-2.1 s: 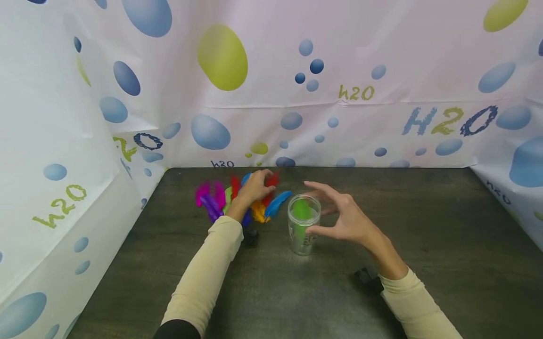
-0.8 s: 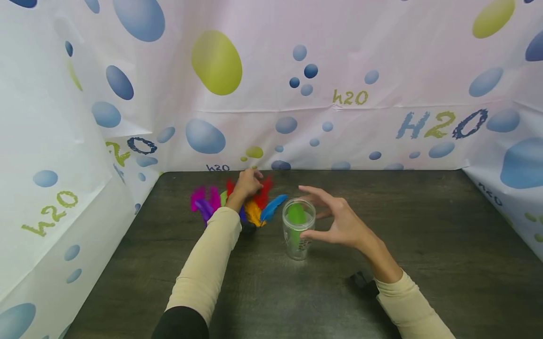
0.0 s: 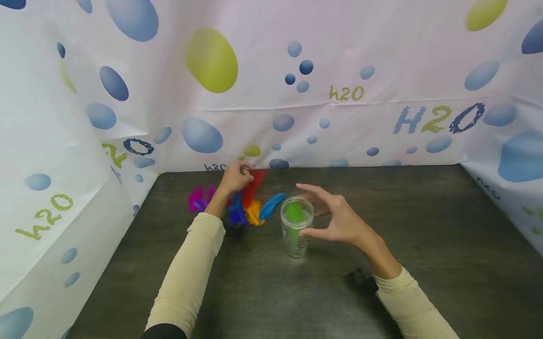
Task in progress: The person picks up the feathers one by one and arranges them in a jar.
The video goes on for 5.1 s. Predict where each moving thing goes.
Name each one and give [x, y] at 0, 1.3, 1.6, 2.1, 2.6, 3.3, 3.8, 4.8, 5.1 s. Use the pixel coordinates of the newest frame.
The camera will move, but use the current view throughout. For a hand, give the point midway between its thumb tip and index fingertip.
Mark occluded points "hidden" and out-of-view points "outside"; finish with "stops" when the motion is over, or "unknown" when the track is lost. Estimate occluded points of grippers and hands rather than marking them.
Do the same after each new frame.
red feather: [251, 187] [251, 184] [251, 183] [257, 182] [261, 182] [258, 186] [259, 184] [265, 178] [263, 181]
left hand: [252, 174] [254, 168] [250, 171] [254, 168] [256, 171] [253, 173] [250, 170] [256, 161] [258, 156]

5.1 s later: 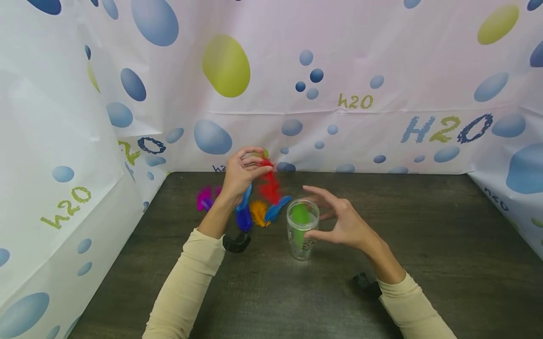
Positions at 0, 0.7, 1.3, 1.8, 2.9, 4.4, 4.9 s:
red feather: [271, 184] [276, 179] [287, 187] [293, 193] [298, 202] [298, 236] [298, 236]
left hand: [267, 159] [268, 150] [283, 155] [291, 159] [295, 173] [297, 192] [280, 188]

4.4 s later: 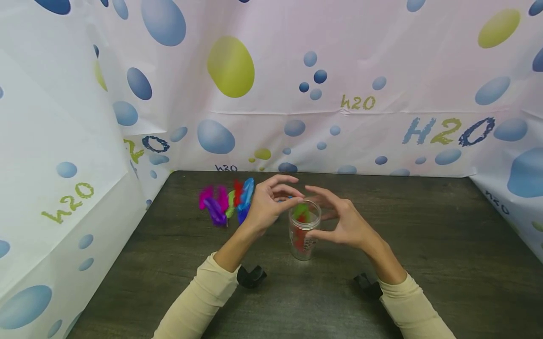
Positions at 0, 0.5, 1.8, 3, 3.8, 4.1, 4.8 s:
left hand: [300, 190] [283, 186] [238, 185] [219, 190] [222, 189] [223, 191] [224, 193]

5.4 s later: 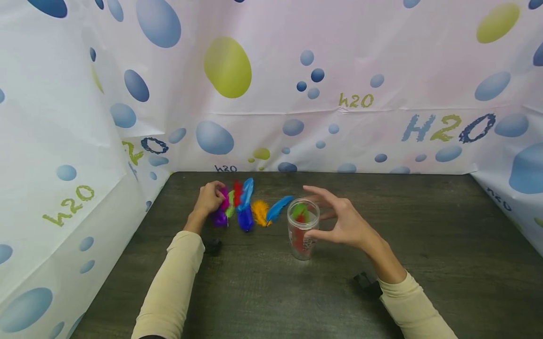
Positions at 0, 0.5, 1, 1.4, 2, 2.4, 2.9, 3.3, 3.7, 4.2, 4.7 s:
magenta feather: [224, 200] [224, 199] [226, 199] [229, 196] [230, 187] [231, 182] [234, 180] [235, 179] [237, 177] [241, 176] [249, 178]
left hand: [220, 193] [220, 191] [223, 193] [221, 193] [218, 183] [219, 176] [223, 173] [226, 170] [229, 168] [233, 162] [243, 160]

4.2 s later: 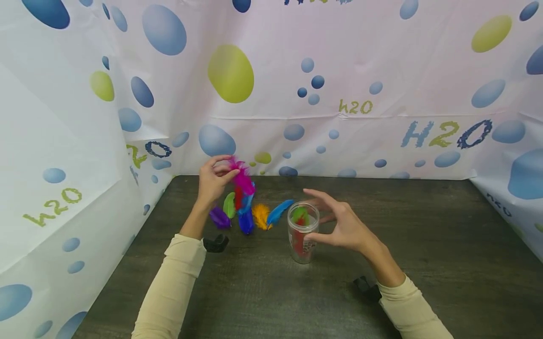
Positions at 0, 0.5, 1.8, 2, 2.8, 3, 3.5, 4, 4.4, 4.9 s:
magenta feather: [243, 178] [251, 179] [270, 175] [275, 176] [292, 190] [294, 196] [301, 202] [302, 206] [302, 212] [299, 238]
left hand: [235, 164] [245, 162] [263, 151] [267, 152] [286, 164] [289, 169] [298, 176] [299, 179] [299, 185] [298, 185]

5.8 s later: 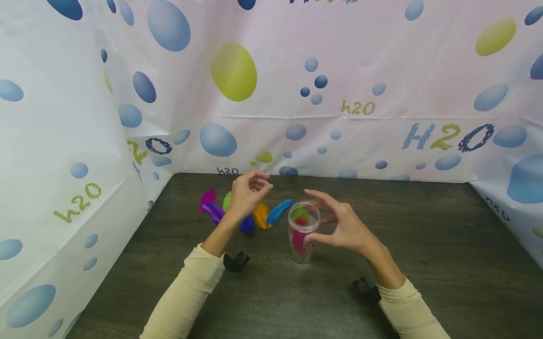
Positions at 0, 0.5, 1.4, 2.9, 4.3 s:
left hand: [270, 182] [252, 181] [248, 189] [246, 187] [247, 178]

